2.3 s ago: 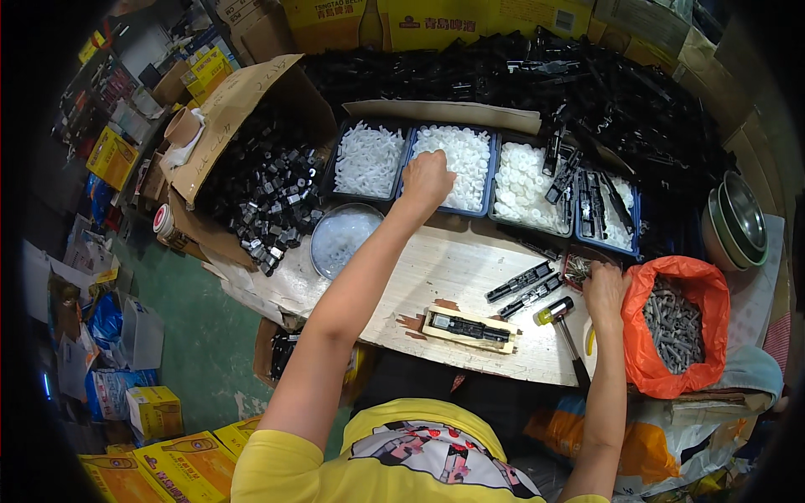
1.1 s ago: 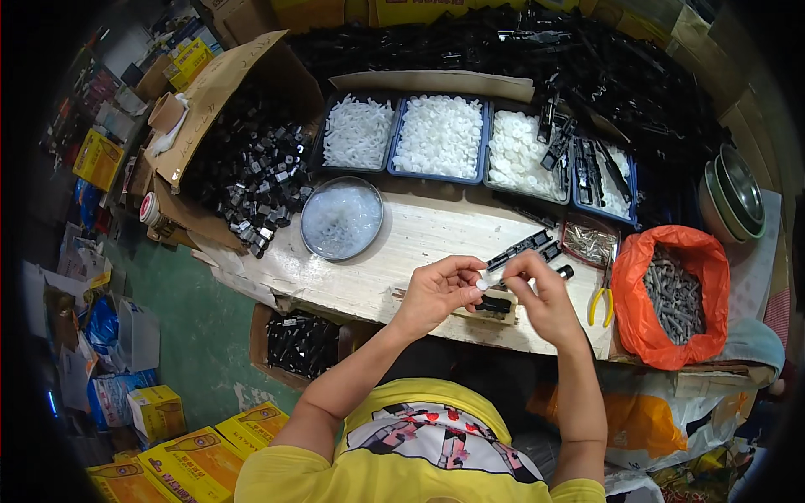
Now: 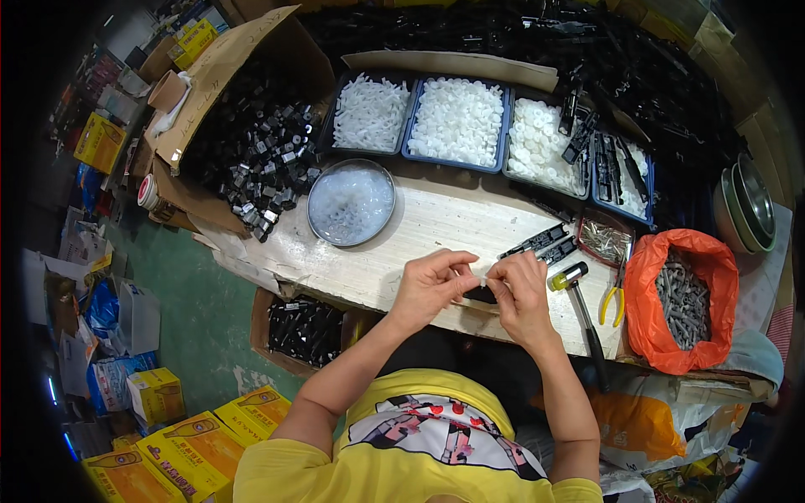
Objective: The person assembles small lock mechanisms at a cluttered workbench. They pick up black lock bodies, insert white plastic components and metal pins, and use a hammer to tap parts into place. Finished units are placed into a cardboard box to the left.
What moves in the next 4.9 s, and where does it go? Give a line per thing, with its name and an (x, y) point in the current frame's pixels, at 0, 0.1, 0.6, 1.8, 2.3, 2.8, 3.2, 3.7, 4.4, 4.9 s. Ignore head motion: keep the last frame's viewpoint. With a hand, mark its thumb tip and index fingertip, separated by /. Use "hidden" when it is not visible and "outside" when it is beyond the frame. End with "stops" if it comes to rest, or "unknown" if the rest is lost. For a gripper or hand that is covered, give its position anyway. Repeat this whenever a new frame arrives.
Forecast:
white plastic wheel: hidden hidden hidden hidden (511, 222) (502, 282) (496, 297) (491, 280) hidden hidden
metal pin: hidden hidden hidden hidden hidden (514, 282) (505, 291) (495, 277) hidden hidden
left hand: (473, 280)/(476, 263) (465, 277)/(468, 261) (464, 286)/(466, 273) (536, 140)/(528, 139) (510, 207)/(513, 213) (496, 278)/(506, 276) (490, 299)/(498, 294) (482, 285)/(485, 282) (473, 305)/(477, 283) (503, 285)/(501, 275)
right hand: (490, 282)/(494, 280) (487, 287)/(490, 285) (479, 290)/(479, 284) (606, 240)/(605, 234) (604, 245)/(606, 241) (526, 286)/(529, 282) (522, 293)/(519, 290) (508, 286)/(504, 278) (492, 300)/(487, 291) (564, 269)/(565, 261)

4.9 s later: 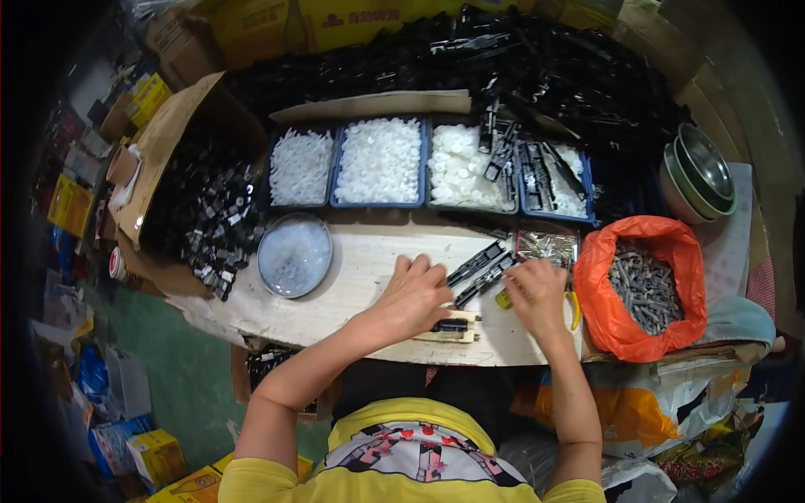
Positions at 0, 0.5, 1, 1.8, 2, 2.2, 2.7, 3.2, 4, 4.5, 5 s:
small white plastic piece: hidden hidden hidden (456, 312) (450, 316) (443, 319) (428, 310) hidden hidden hidden hidden
metal pin: hidden hidden hidden (461, 305) (452, 311) (446, 315) (434, 307) hidden hidden hidden hidden
left hand: (447, 312)/(444, 302) (555, 199)/(555, 197) (561, 188)/(559, 180) (449, 315)/(457, 308) (444, 317)/(453, 313) (437, 320)/(449, 314) (418, 311)/(430, 307) (410, 318)/(411, 308) (426, 330)/(424, 321) (433, 333)/(434, 321) (306, 181)/(304, 176)
right hand: (508, 285)/(507, 277) (544, 251)/(543, 244) (549, 255)/(545, 246) (484, 307)/(471, 302) (476, 313)/(458, 309) (462, 316)/(449, 311) (442, 321)/(438, 308) (445, 325)/(442, 319) (486, 305)/(486, 298) (642, 306)/(657, 288) (639, 304)/(647, 302)

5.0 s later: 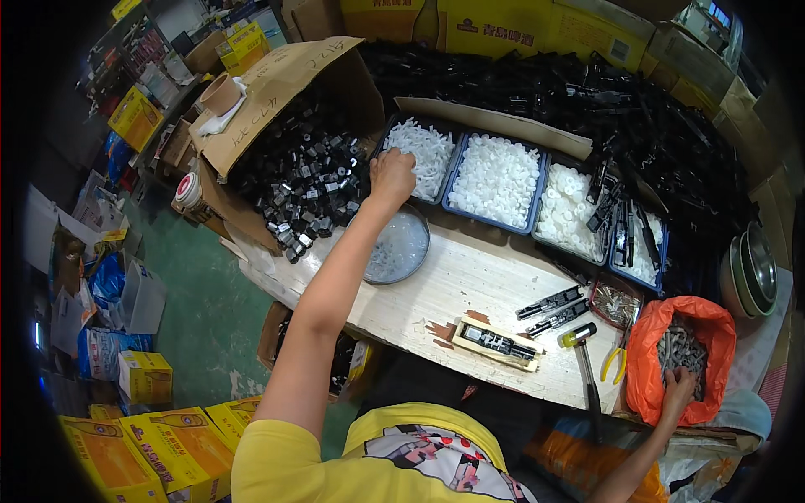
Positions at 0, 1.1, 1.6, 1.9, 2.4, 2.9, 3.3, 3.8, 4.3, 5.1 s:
white plastic lever: hidden hidden (382, 244) (459, 301) (485, 326) hidden hidden hidden hidden hidden
gray bolt bar: hidden (682, 355) (628, 345) (517, 345) (500, 341) (527, 352) (521, 350) stops
left hand: (412, 173)/(410, 168) (385, 249)/(384, 246) (383, 247)/(380, 241) (452, 296)/(455, 293) (484, 322)/(485, 322) (491, 347)/(498, 329) (494, 349)/(501, 330) (493, 349)/(495, 346) stops
right hand: (669, 376)/(676, 376) (683, 359)/(689, 352) (632, 353)/(636, 342) (529, 353)/(532, 340) (510, 351)/(512, 340) (543, 360)/(543, 357) (534, 357)/(535, 357) (530, 353)/(536, 355) (524, 351)/(533, 354) (611, 217)/(603, 200)

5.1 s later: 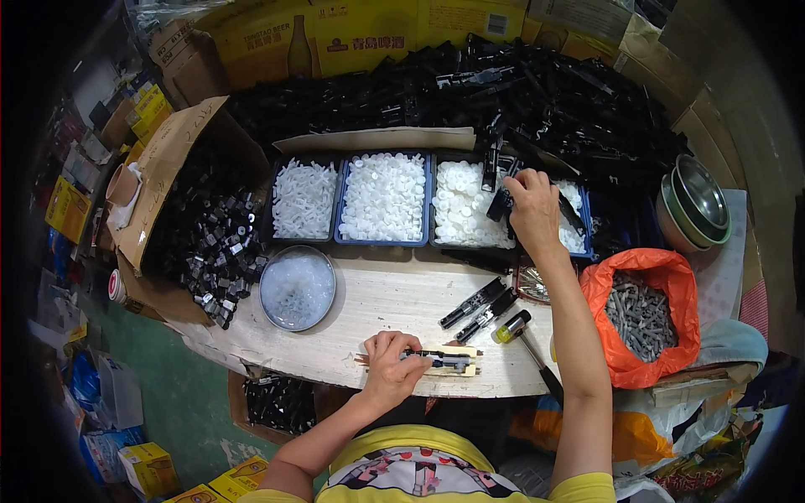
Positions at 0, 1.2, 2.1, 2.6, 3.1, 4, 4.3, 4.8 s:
black lock cover: hidden hidden (553, 152) (547, 208) (457, 355) (408, 353) (411, 353) (436, 355)
left hand: (426, 367)/(427, 365) (426, 366)/(427, 364) (425, 364)/(428, 361) (426, 360)/(427, 352) (420, 359)/(428, 348) (400, 365)/(395, 340) (400, 363)/(400, 343) (403, 363)/(431, 358)
right hand: (516, 197)/(503, 183) (508, 167)/(497, 157) (585, 164)/(588, 151) (580, 216)/(582, 208) (487, 364)/(483, 349) (419, 366)/(418, 345) (419, 365)/(418, 345) (531, 343)/(533, 327)

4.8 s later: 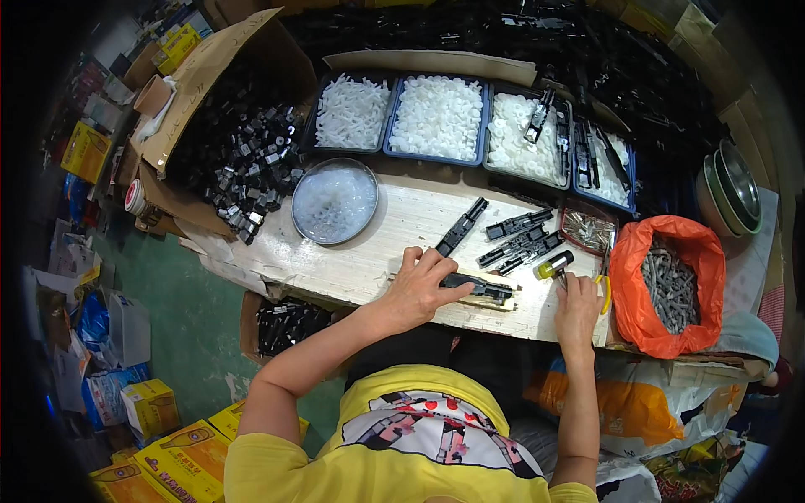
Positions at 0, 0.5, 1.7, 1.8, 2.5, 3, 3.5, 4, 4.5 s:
yellow-tipped hammer: (567, 294) (550, 328) (515, 296) (510, 292) (492, 304) (503, 326) (583, 314) (560, 296) (560, 296)
yellow-handled pliers: (604, 279) (604, 279) (604, 279) (604, 279) (604, 279) (604, 279) (604, 279) (607, 276) (488, 305)
black lock body: (473, 288) (473, 288) (473, 288) (473, 288) (473, 288) (473, 288) (480, 290) (435, 273) (437, 289)
black lock cover: (473, 285) (473, 285) (461, 280) (461, 280) (461, 280) (461, 280) (479, 287) (432, 272) (436, 287)
left hand: (437, 290)/(468, 288) (431, 296)/(467, 287) (438, 286)/(454, 242) (438, 287)/(449, 242) (398, 297)/(392, 237) (421, 295)/(425, 242) (470, 296)/(490, 272) (436, 239)/(447, 227) (455, 288)/(457, 272)
right hand: (565, 290)/(569, 275) (527, 312)/(531, 296) (485, 276)/(495, 276) (481, 273)/(490, 271) (462, 291)/(468, 274) (482, 310)/(488, 293) (567, 298)/(571, 283) (600, 282)/(607, 286) (487, 317)/(495, 309)

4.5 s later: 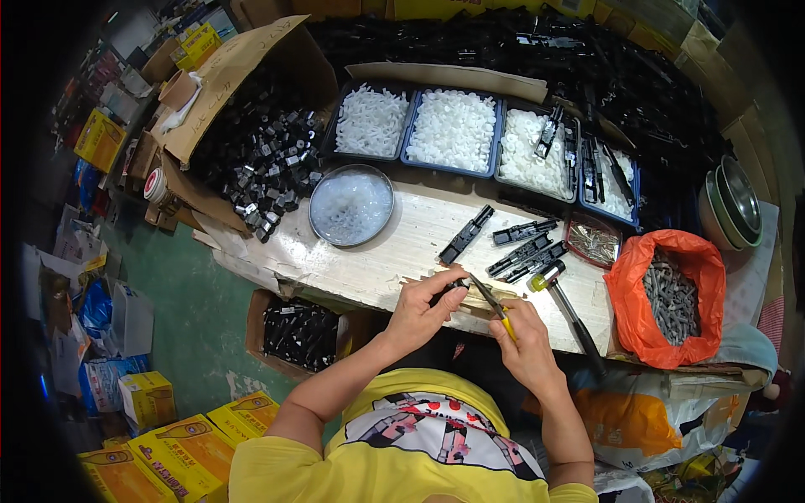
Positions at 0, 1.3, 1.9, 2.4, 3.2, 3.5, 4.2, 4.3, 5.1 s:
yellow-handled pliers: (496, 308) (614, 290) (607, 292) (600, 294) stops
black lock body: (465, 235) (465, 235) (465, 235) (465, 235) (487, 281) (480, 291) (469, 289) (471, 288) (477, 292)
black and silver latch head: hidden hidden (278, 219) (287, 240) (305, 225) (318, 235) (425, 280) (443, 281) (443, 285)
left hand: (464, 293)/(466, 278) (312, 297)/(304, 298) (291, 223)/(273, 216) (297, 251)/(297, 233) (310, 228)/(301, 223) (323, 242)/(315, 228) (422, 281)/(419, 273) (443, 280)/(438, 274) (458, 263)/(452, 251)
right hand: (493, 322)/(501, 315) (604, 291)/(612, 298) (593, 271)/(605, 268) (503, 247)/(497, 238) (500, 288)/(495, 274) (481, 309)/(478, 279) (479, 295)/(479, 281) (478, 295)/(479, 281) (527, 271)/(530, 259)

